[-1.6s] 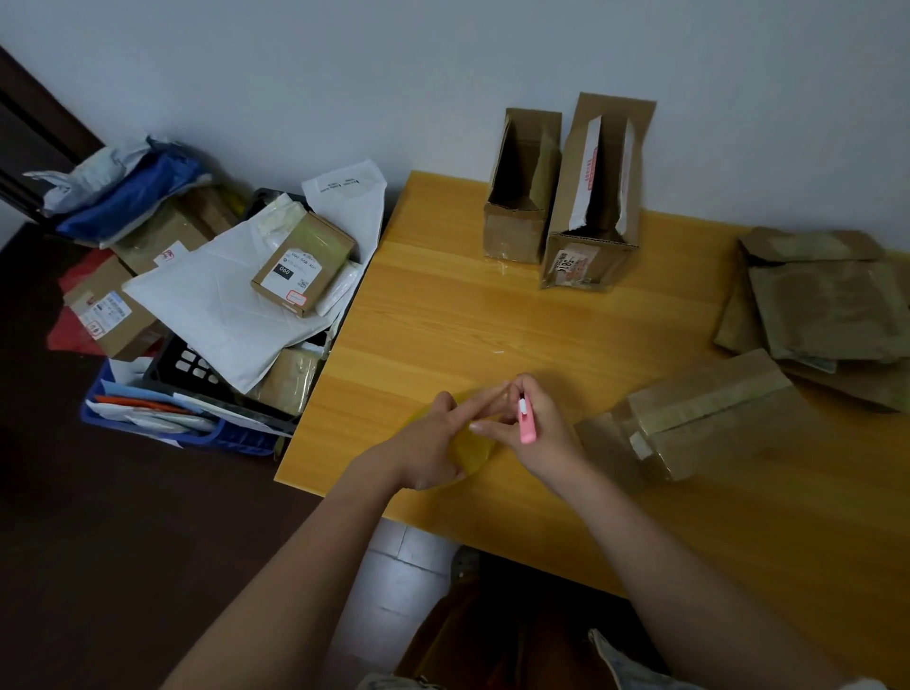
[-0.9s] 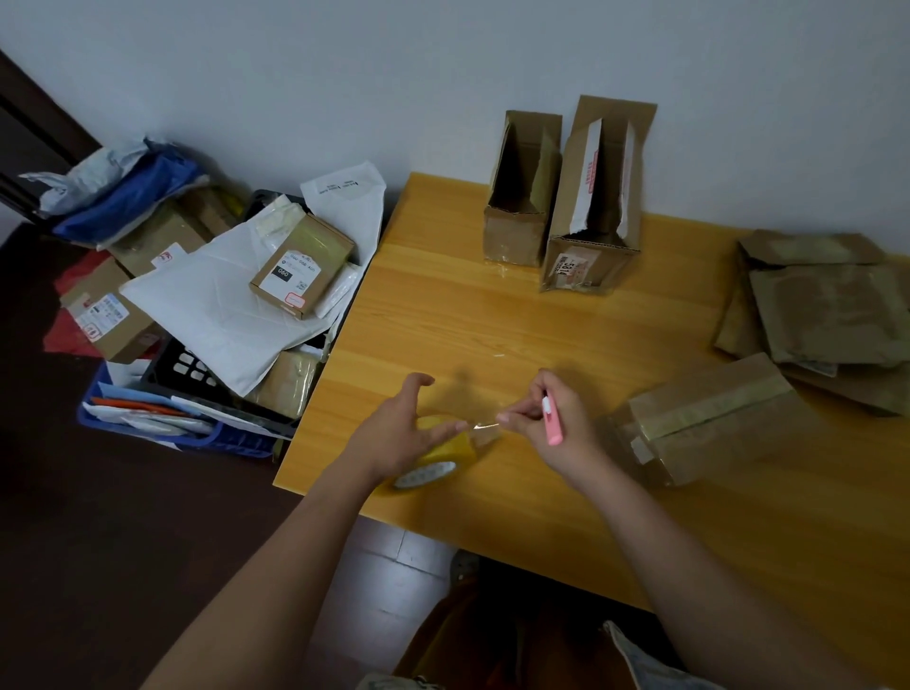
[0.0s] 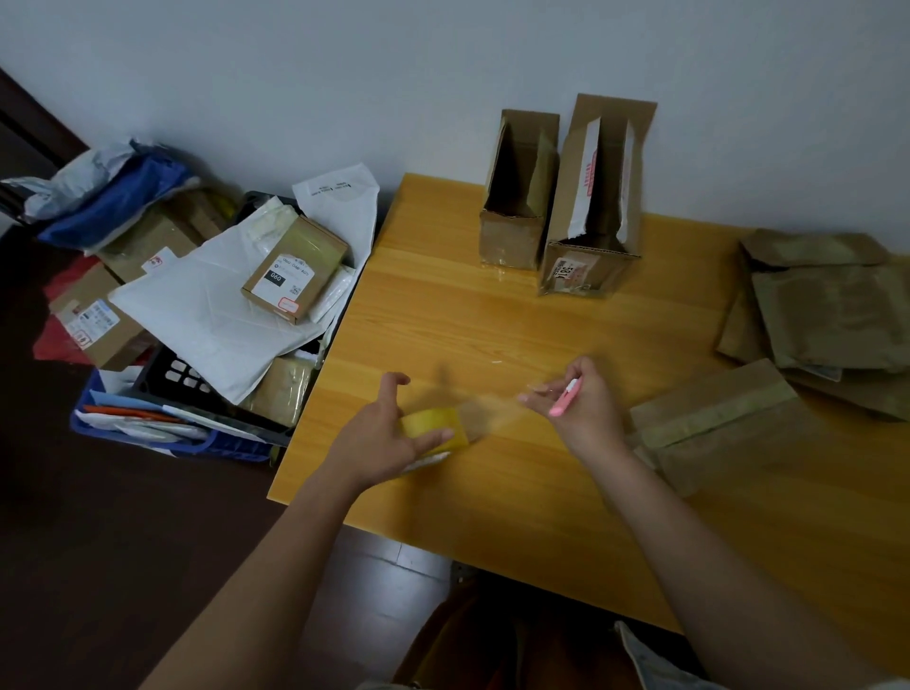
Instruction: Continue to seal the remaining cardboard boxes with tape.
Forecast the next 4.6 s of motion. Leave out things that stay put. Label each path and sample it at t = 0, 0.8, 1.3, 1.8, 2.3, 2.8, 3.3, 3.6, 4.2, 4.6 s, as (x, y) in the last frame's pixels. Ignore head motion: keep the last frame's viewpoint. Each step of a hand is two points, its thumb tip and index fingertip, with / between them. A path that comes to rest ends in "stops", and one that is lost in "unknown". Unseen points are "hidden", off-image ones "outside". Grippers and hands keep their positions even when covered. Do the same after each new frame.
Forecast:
yellow packing tape roll: (427, 437) (438, 405) (414, 415) stops
pink utility knife: (566, 397) (533, 391) (556, 383) (702, 393) (902, 429) (842, 448) (833, 432) (796, 432) (751, 446) (740, 495)
taped brown cardboard box: (715, 424) (715, 424) (715, 424) (715, 424) (715, 424) (715, 424) (715, 424) (715, 424) (685, 412) (696, 412)
left hand: (450, 431)/(409, 381) (471, 401)/(432, 342) (464, 369)/(484, 351) (595, 392)/(631, 358) (721, 398)/(741, 364) (777, 430)/(785, 422) (583, 412)/(615, 417) (573, 395)/(600, 423) (640, 456)/(625, 418) (689, 493)/(678, 439)
right hand: (519, 398)/(562, 383) (491, 404)/(544, 370) (507, 364)/(536, 369) (628, 376)/(687, 370) (803, 405)/(869, 409) (787, 422)/(828, 429) (793, 423)/(834, 420) (767, 426)/(799, 416) (718, 454)/(743, 404) (688, 490)/(711, 428)

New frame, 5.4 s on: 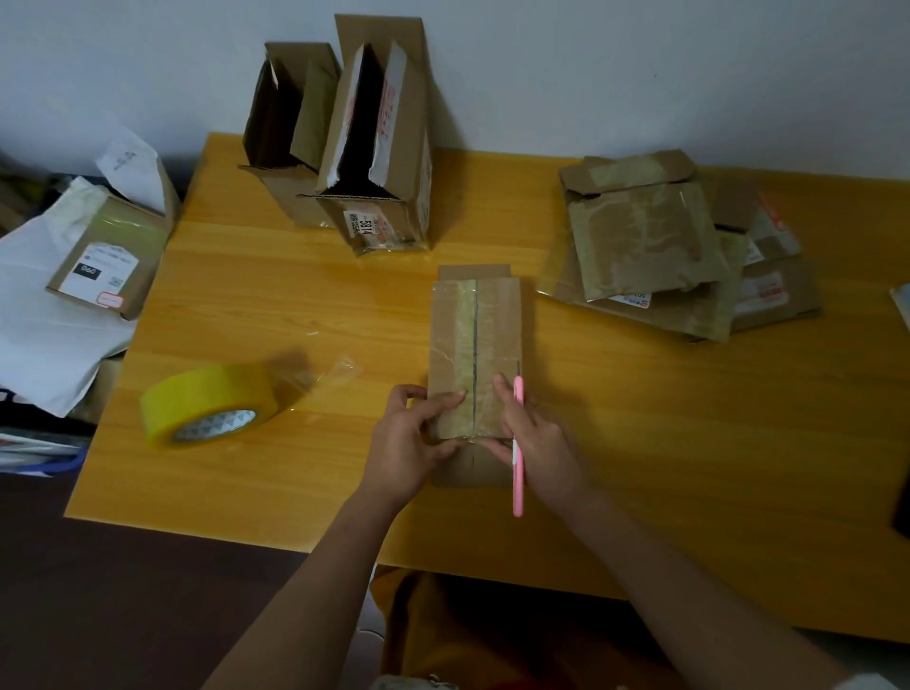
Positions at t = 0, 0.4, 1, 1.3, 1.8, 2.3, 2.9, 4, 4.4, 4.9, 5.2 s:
pink utility knife: (518, 447) (519, 443) (527, 421) (511, 333) (535, 344) (526, 329) (511, 324) (520, 422) (539, 408) (385, 409) (342, 391)
taped brown cardboard box: (476, 361) (476, 362) (472, 365) (457, 358) (454, 374) (453, 372) (454, 375) (466, 367) stops
left hand: (458, 443)/(459, 390) (464, 446)/(458, 391) (402, 416)/(401, 351) (438, 400)/(403, 408) (411, 410)/(379, 399) (417, 400)/(396, 384) (425, 386)/(395, 394) (467, 446)/(450, 438) (425, 456)/(408, 422) (282, 435)/(296, 432) (206, 407)/(214, 377)
right hand: (484, 446)/(494, 376) (479, 447)/(495, 375) (484, 407)/(509, 389) (453, 376)/(524, 272) (486, 349)/(530, 329) (482, 329)/(522, 318) (497, 310)/(500, 311) (473, 458)/(505, 378) (540, 420)/(531, 398) (347, 404)/(364, 394) (335, 395)/(317, 381)

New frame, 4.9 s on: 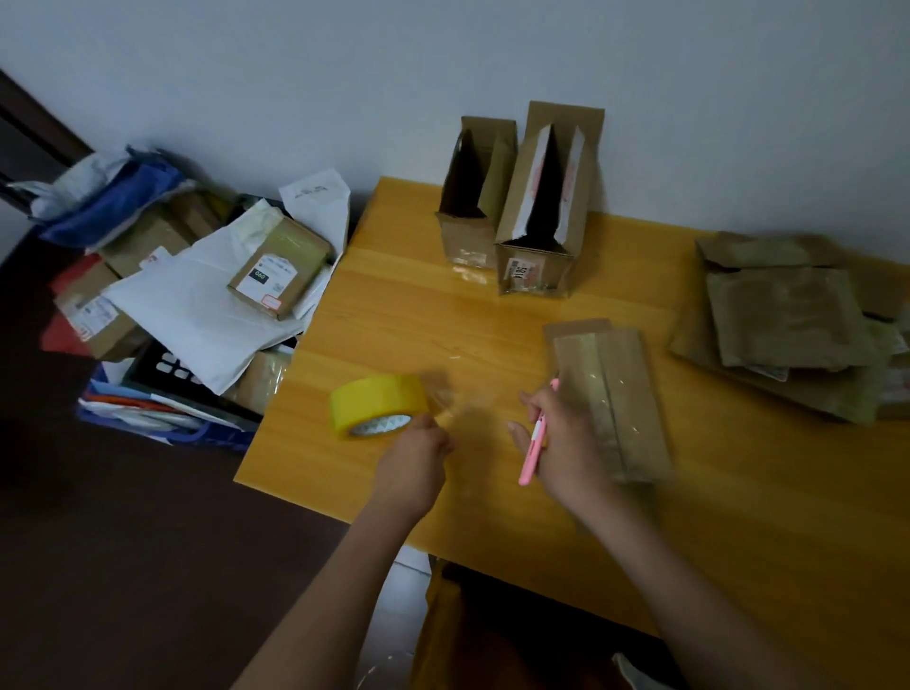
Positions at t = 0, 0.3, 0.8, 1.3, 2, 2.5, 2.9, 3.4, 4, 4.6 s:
yellow packing tape roll: (380, 405) (379, 392) (387, 405) (375, 415) (385, 399) (508, 497) (531, 485) (525, 480) (492, 479) (487, 479)
pink utility knife: (537, 437) (484, 413) (487, 424) (527, 414) stops
left hand: (441, 444)/(449, 443) (387, 408)/(396, 384) (385, 383)/(380, 382) (377, 402)/(334, 415) (371, 369)/(352, 404) (542, 474)/(486, 484) (586, 472)/(540, 459) (579, 466)/(554, 438) (592, 459)/(563, 437) (590, 460)/(556, 457)
right hand: (508, 427)/(532, 420) (482, 416)/(475, 401) (484, 415)/(479, 410) (438, 406)/(416, 394) (468, 376)/(468, 353) (650, 452)/(662, 456) (680, 458)/(678, 462) (664, 458)/(671, 447) (682, 472)/(672, 457) (645, 461)/(644, 439)

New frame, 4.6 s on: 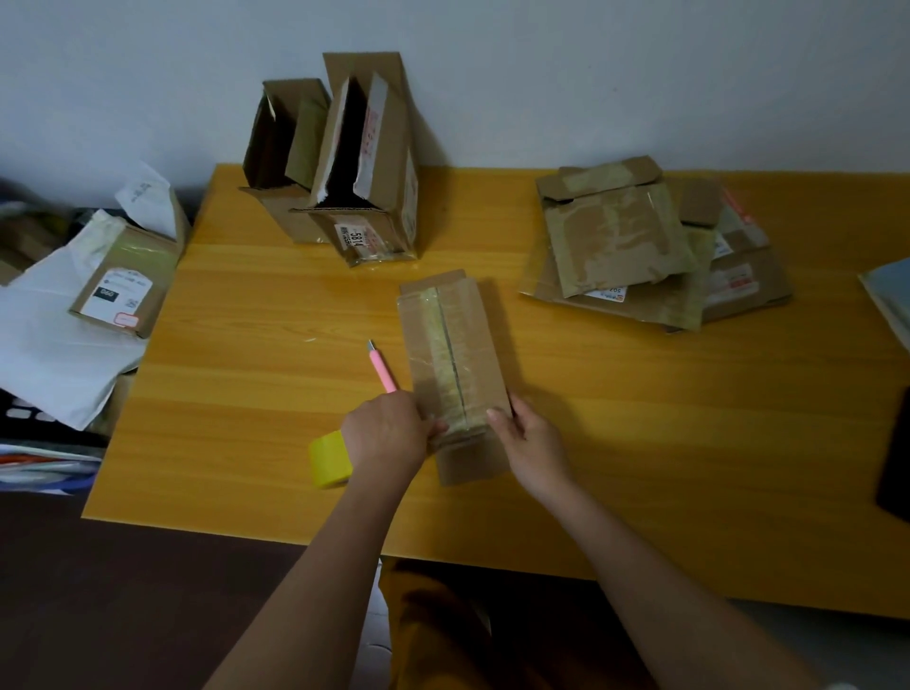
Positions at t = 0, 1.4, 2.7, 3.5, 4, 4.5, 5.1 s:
yellow packing tape roll: (341, 455) (387, 443) (302, 482) (318, 495) (333, 486) (298, 492) (359, 483)
pink utility knife: (382, 370) (382, 370) (382, 370) (380, 401) (348, 383) (454, 418) (500, 426)
left hand: (439, 414)/(407, 419) (437, 422)/(399, 422) (382, 433)/(340, 463) (359, 462)/(306, 477) (360, 460)/(315, 483) (391, 443)/(384, 427) (402, 418)/(400, 420)
right hand: (489, 404)/(496, 383) (472, 396)/(499, 356) (447, 402)/(461, 364) (368, 406)/(377, 394) (326, 376)/(322, 377) (440, 429)/(431, 419) (469, 407)/(481, 406)

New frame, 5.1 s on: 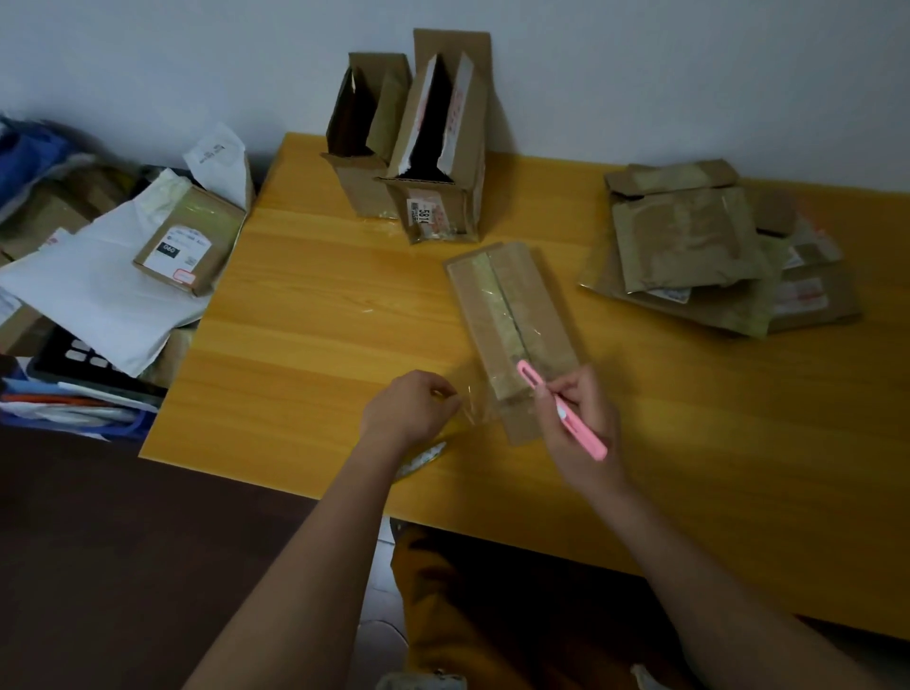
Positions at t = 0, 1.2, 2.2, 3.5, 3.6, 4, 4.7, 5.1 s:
yellow packing tape roll: (412, 452) (409, 452) (373, 456) (274, 316) (286, 316) (294, 311) (308, 334) (308, 334)
pink utility knife: (562, 410) (537, 457) (486, 402) (385, 351) (383, 354) (402, 340) (417, 377) (417, 377)
taped brown cardboard box: (512, 326) (512, 326) (512, 326) (512, 326) (512, 326) (512, 326) (505, 327) (533, 344)
left hand: (460, 393)/(456, 396) (450, 385)/(451, 391) (403, 403)/(411, 403) (309, 329)/(319, 294) (320, 327)/(325, 291) (324, 324)/(326, 293) (484, 368)/(471, 371) (503, 388)/(481, 400)
right hand: (537, 387)/(548, 387) (515, 430)/(510, 429) (460, 397)/(462, 382) (372, 339)/(379, 327) (371, 350)/(377, 332) (386, 369)/(390, 334) (566, 363)/(573, 335) (570, 382)/(581, 378)

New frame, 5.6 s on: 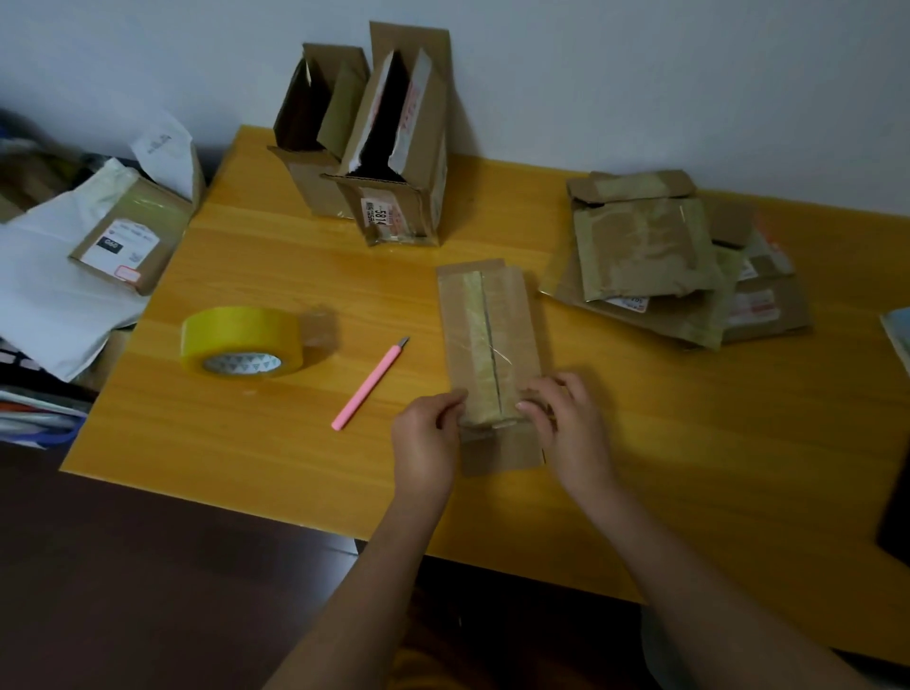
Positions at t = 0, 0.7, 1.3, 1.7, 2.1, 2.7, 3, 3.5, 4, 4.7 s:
taped brown cardboard box: (489, 351) (488, 350) (491, 350) (490, 351) (490, 352) (489, 351) (486, 352) (511, 345) (524, 306) (488, 318)
left hand: (459, 403)/(460, 391) (469, 427)/(468, 410) (455, 434)/(465, 400) (460, 427)/(469, 407) (466, 428)/(470, 412) (465, 422)/(472, 411) (464, 374)/(444, 379) (482, 394)/(475, 367) (516, 349)/(472, 295) (488, 353)/(482, 339)
right hand: (520, 401)/(522, 389) (521, 423)/(522, 394) (537, 422)/(521, 386) (526, 434)/(522, 392) (527, 428)/(524, 394) (538, 421)/(521, 395) (537, 371)/(549, 356) (542, 389)/(555, 381) (582, 353)/(572, 343) (586, 386)/(584, 379)

